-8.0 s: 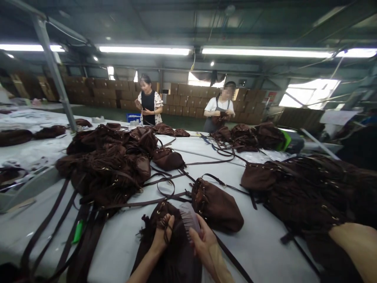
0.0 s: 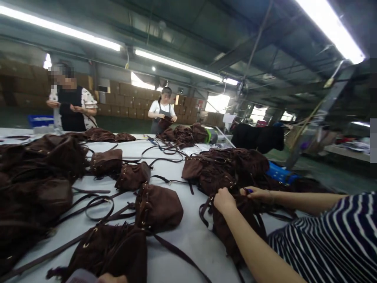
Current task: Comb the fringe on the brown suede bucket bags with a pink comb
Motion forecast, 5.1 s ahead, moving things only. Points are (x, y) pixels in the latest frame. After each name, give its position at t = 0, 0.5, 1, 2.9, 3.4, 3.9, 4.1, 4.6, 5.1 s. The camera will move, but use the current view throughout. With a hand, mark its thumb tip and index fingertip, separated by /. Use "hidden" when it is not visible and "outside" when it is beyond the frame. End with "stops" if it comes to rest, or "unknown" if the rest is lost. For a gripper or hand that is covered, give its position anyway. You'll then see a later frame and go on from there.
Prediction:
pink comb: hidden hidden outside outside outside (80, 261) (114, 274) (114, 260) (112, 263)
brown suede fringed bucket bag: (109, 255) (109, 255) (109, 255) hidden (95, 252) (99, 270) (97, 265) (84, 280) (88, 279)

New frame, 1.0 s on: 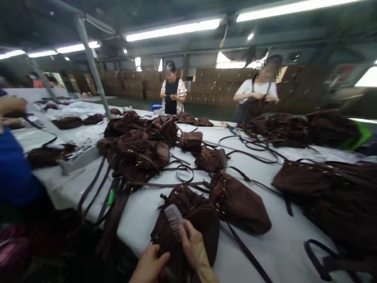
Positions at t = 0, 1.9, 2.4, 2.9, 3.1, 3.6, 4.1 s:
pink comb: (176, 222) (161, 224) (171, 226) (176, 206) (194, 234) (194, 223) (193, 224)
brown suede fringed bucket bag: (187, 224) hidden (181, 207) (183, 220) (182, 216) (176, 219) (176, 221)
right hand: (179, 224)/(177, 223) (168, 213)/(164, 212) (181, 230)/(180, 217) (184, 206)/(183, 209) (203, 231)/(201, 232) (200, 226)/(199, 227) (199, 228)/(198, 227)

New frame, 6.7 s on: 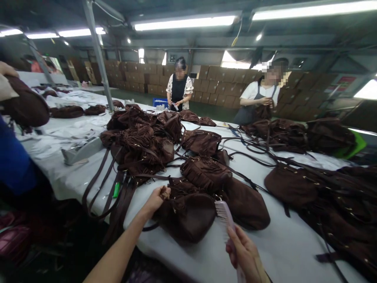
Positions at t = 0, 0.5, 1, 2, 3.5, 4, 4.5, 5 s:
pink comb: (226, 222) (191, 221) (193, 218) (190, 207) (182, 225) (187, 200) (184, 196) (179, 214)
brown suede fringed bucket bag: (187, 211) (182, 211) (180, 213) (183, 215) (183, 208) (176, 220) (172, 215) (179, 213)
left hand: (171, 189)/(168, 197) (168, 206)/(166, 214) (156, 221)/(157, 220) (184, 198)/(180, 196) (177, 180)/(175, 184) (185, 188)/(188, 187) (172, 189)/(179, 175) (181, 195)/(182, 198)
right hand: (228, 225)/(225, 224) (188, 223)/(188, 223) (193, 220)/(193, 218) (183, 211)/(187, 206) (199, 221)/(192, 214) (178, 207)/(177, 196) (189, 189)/(174, 189) (183, 210)/(178, 207)

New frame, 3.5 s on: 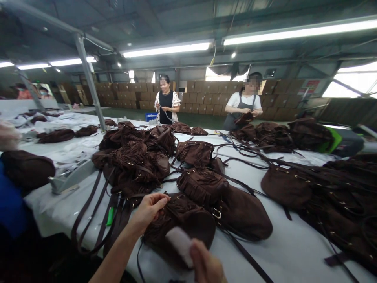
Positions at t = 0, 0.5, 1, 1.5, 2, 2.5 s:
pink comb: (181, 246) (183, 218) (179, 214) (178, 233) (206, 226) (169, 215)
brown suede fringed bucket bag: (180, 226) (174, 242) (168, 237) (179, 232) (178, 231) (177, 229)
left hand: (171, 197)/(170, 201) (180, 204)/(183, 203) (166, 208)/(173, 191) (178, 211)/(180, 214) (178, 203)/(178, 210) (165, 196)/(165, 190)
right hand: (198, 239)/(191, 231) (175, 227)/(173, 215) (183, 206)/(169, 207) (181, 229)/(176, 225) (203, 226)/(211, 212) (169, 221)/(166, 216)

